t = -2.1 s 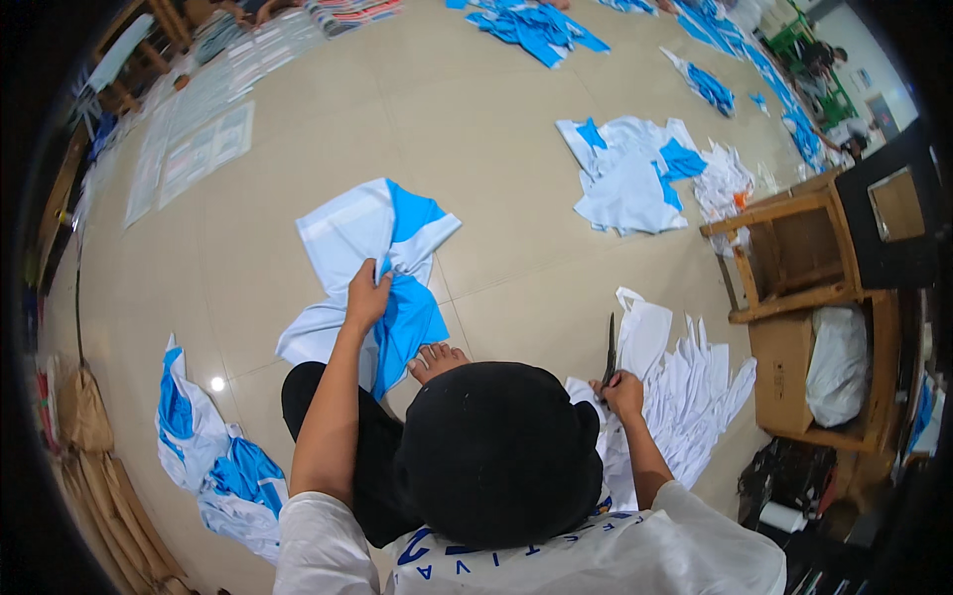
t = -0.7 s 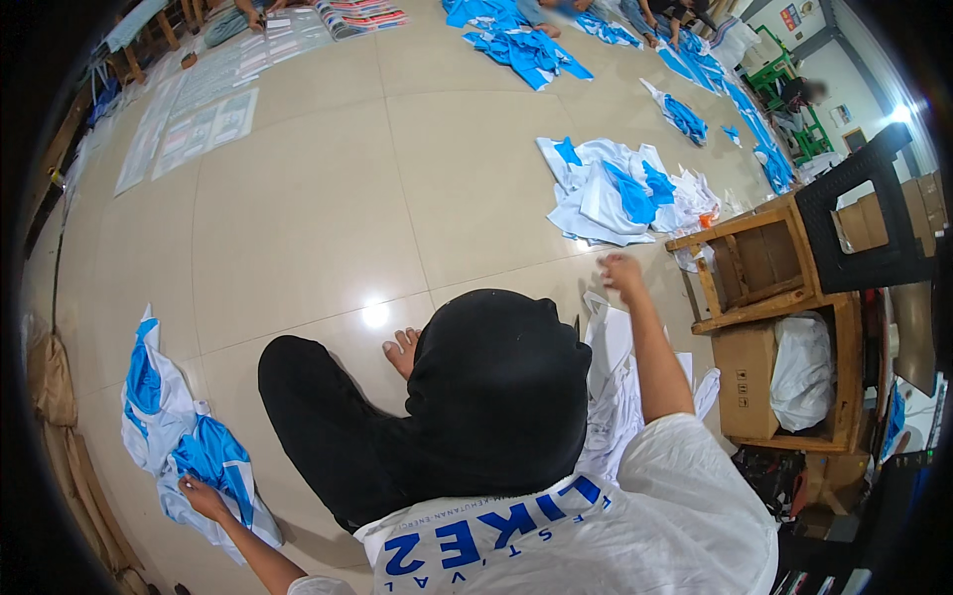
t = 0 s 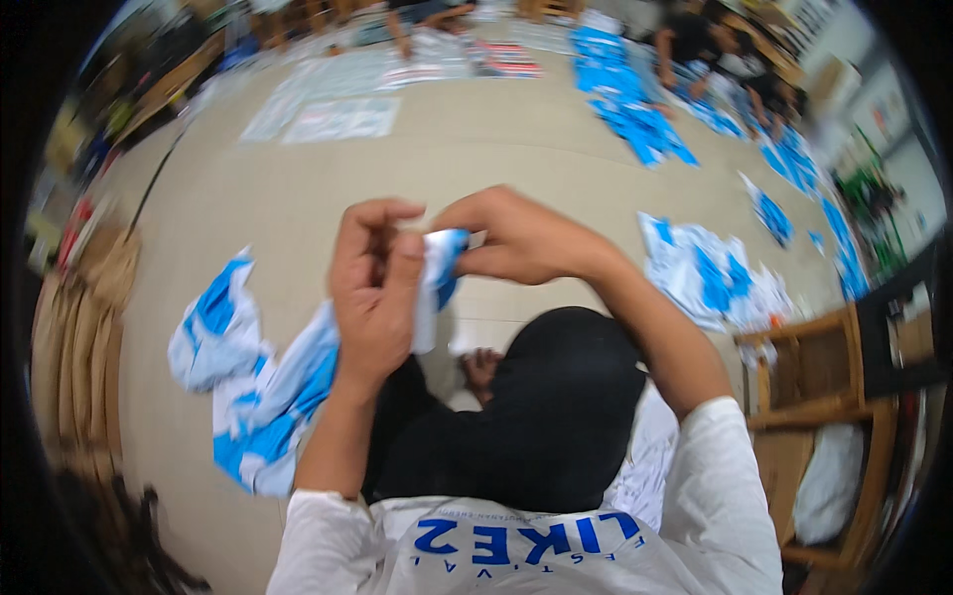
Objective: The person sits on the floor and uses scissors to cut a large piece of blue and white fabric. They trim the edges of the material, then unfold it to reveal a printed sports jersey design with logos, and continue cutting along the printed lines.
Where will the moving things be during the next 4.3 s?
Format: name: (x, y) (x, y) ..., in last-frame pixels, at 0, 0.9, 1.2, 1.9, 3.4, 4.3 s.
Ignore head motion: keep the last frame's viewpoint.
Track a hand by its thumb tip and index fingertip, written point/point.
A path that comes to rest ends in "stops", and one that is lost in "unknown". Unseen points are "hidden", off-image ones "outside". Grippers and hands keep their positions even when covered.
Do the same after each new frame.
blue and white printed jersey fabric: (305, 379) (494, 233) (456, 259) (500, 281) (371, 165) (339, 229)
left hand: (425, 237)/(405, 209) (275, 312)/(257, 296) (217, 295)/(209, 283) (418, 331)/(401, 305) unknown
right hand: (459, 269)/(434, 244) (802, 84)/(779, 61) (740, 110)/(733, 104) (742, 95)/(720, 77) (682, 114)/(665, 110) (608, 54)/(582, 58)

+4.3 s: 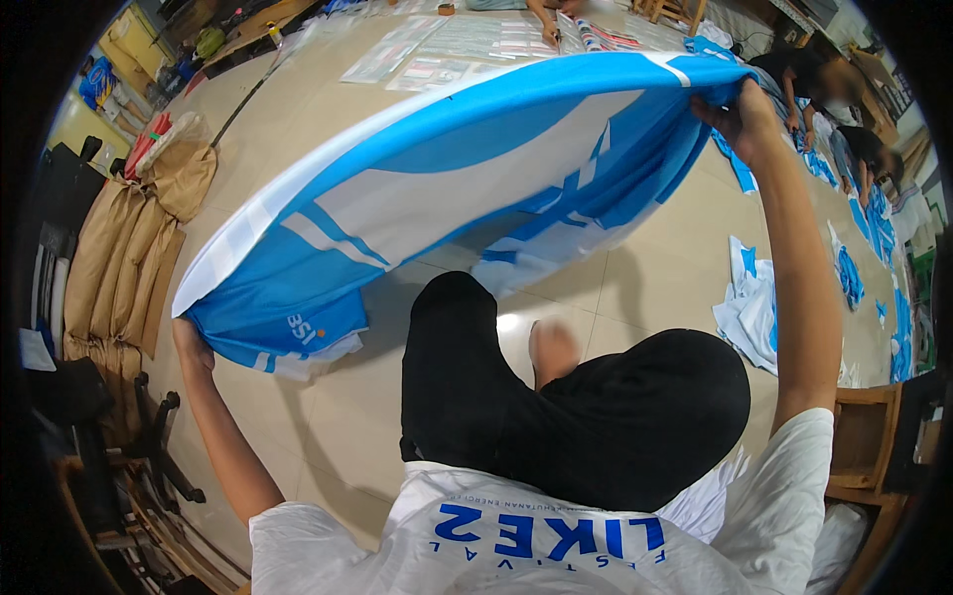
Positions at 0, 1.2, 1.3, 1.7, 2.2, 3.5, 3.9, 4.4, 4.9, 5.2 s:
blue and white printed jersey fabric: (454, 178) (258, 352) (284, 354) (303, 370) stops
blue and white printed jersey fabric: (271, 264) (271, 264) (271, 264) (280, 255) (315, 251) (503, 197) (526, 226) (520, 247) (571, 189) (626, 172)
left hand: (178, 292)/(196, 284) (169, 382)/(161, 371) (228, 379)/(220, 371) (319, 294)/(303, 291) (438, 159)/(431, 151) (390, 160)/(405, 145) (471, 261)/(476, 216) (493, 169)/(502, 120) (580, 241)/(565, 226) (526, 236)/(528, 233)
right hand: (732, 71)/(707, 69) (444, 186)/(424, 132) (463, 191)/(448, 144) (465, 191)/(458, 164) (454, 187)/(441, 139) (597, 120)/(615, 47) (579, 148)/(554, 134) (514, 196)/(500, 132) (634, 67)/(632, 45) (772, 79)/(784, 62)

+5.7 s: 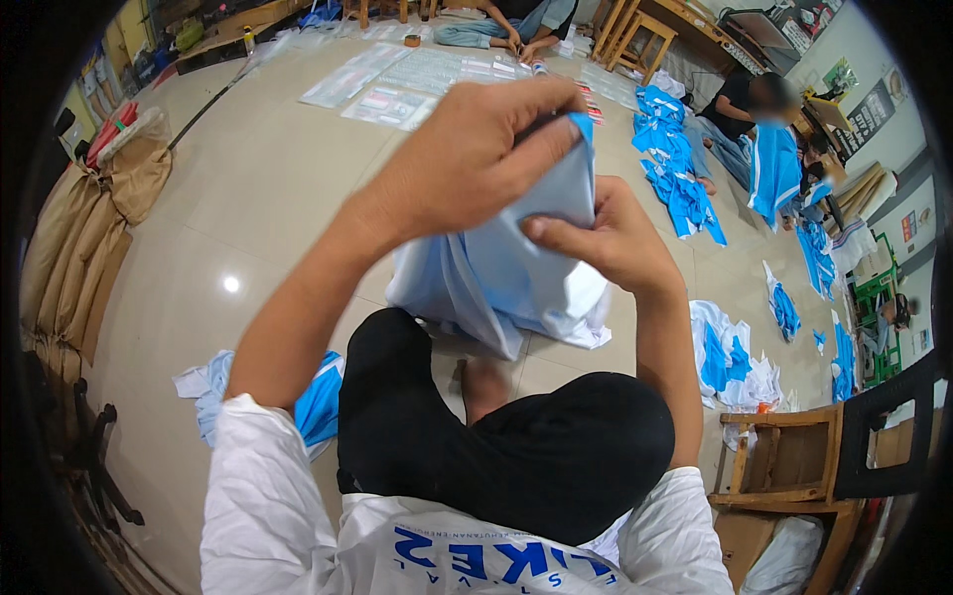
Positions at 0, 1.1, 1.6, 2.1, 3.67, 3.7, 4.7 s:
blue and white printed jersey fabric: (514, 253) (543, 131) (566, 135) (558, 149) (581, 272) (574, 273) (513, 274)
left hand: (562, 129)/(559, 129) outside (190, 8)/outside (216, 24)/(222, 26) (162, 192)/(169, 182) (174, 203)/(181, 196) (277, 288)/(281, 288)
right hand: (531, 236)/(524, 203) (847, 154)/(850, 145) (862, 208)/(854, 194) (830, 213)/(820, 199) (805, 409)/(803, 394) (796, 412)/(794, 398) (665, 416)/(663, 407)

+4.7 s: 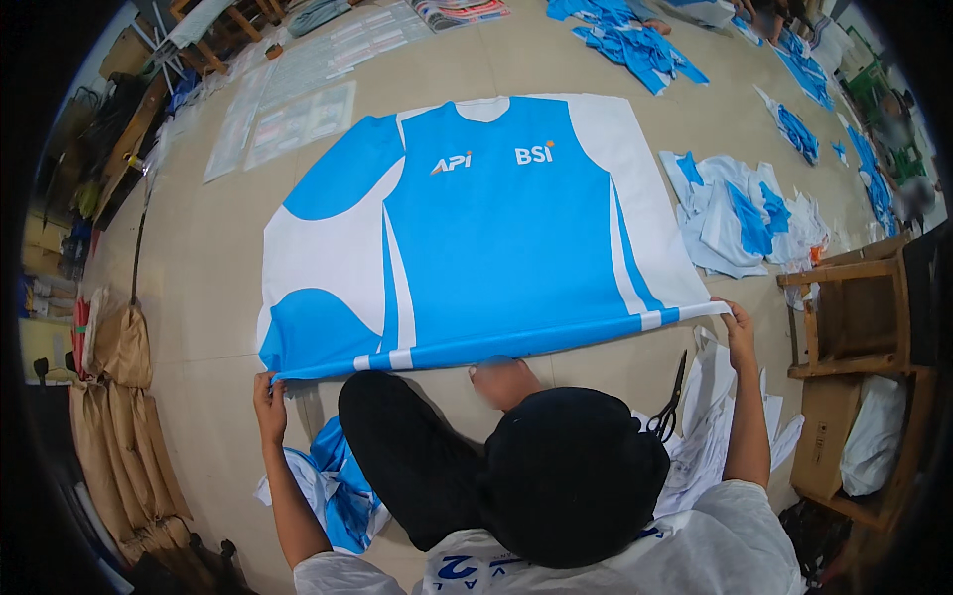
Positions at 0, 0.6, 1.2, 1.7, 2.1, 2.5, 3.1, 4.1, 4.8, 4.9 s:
blue and white printed jersey fabric: (484, 238) (498, 225) (499, 221) (498, 220) (496, 217) (497, 221) (496, 224) (500, 220) (498, 217) (490, 213)
left hand: (279, 379)/(282, 375) (267, 285)/(266, 287) (285, 274)/(283, 275) (289, 270)/(287, 274) (300, 280)/(291, 274) (365, 341)/(362, 332) (358, 340)/(356, 336) (342, 242)/(341, 236) (341, 237)/(339, 227) (340, 234)/(338, 219)
right hand: (719, 310)/(714, 299) (679, 217)/(677, 221) (669, 213)/(668, 212) (666, 211)/(668, 209) (661, 220)/(677, 220) (680, 251)/(690, 244) (681, 263)/(692, 253) (682, 262)/(692, 252) (685, 261)/(697, 250) (685, 256)/(699, 244)

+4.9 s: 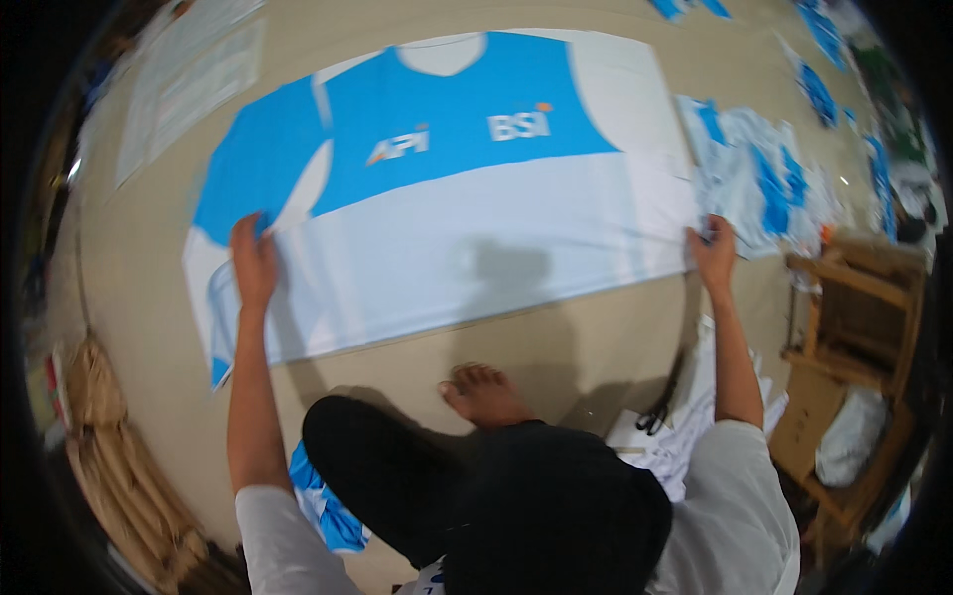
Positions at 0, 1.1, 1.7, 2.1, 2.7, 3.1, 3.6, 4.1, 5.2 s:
blue and white printed jersey fabric: (447, 186) (410, 193) (381, 203) (369, 208) (367, 212) (371, 209) (371, 208) (373, 208) (419, 187)
left hand: (263, 234)/(258, 216) (279, 182)/(265, 155) (227, 256)/(207, 239) (280, 273)/(274, 267) (271, 287)/(266, 283) (280, 264)/(271, 261) (278, 264)/(267, 265) (280, 263)/(269, 264) (325, 269)/(303, 239)
right hand: (691, 229)/(708, 216) (642, 110)/(655, 89) (568, 90)/(579, 61) (488, 122)/(478, 100) (327, 252)/(337, 246) (333, 230)/(341, 228) (333, 226)/(338, 224) (334, 226)/(339, 223) (572, 126)/(582, 106)

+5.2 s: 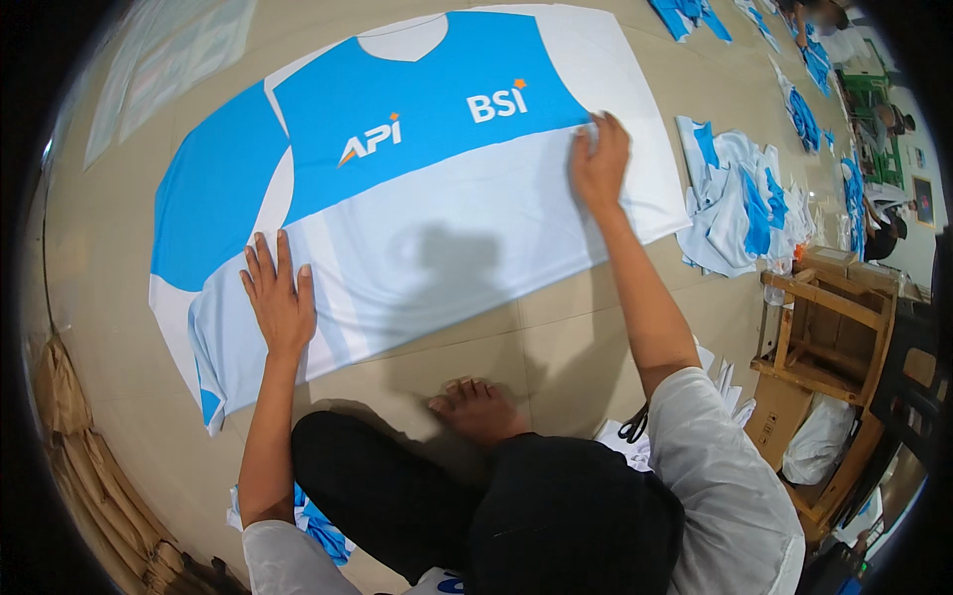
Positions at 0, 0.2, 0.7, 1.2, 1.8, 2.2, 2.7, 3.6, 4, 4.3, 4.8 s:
blue and white printed jersey fabric: (417, 181) (422, 179) (424, 185) (403, 192) (382, 191) stops
left hand: (303, 267)/(280, 232) (297, 269)/(276, 233) (297, 272)/(273, 235) (313, 269)/(282, 230) (413, 249)/(400, 198) (311, 254)/(285, 221) (272, 250)/(267, 247) (265, 239)/(239, 211) (270, 240)/(239, 211) (270, 241)/(238, 210) (262, 242)/(237, 211)
right hand: (581, 132)/(593, 114) (616, 157)/(640, 139) (629, 160)/(652, 139) (632, 166)/(654, 140) (598, 168)/(619, 136) unknown

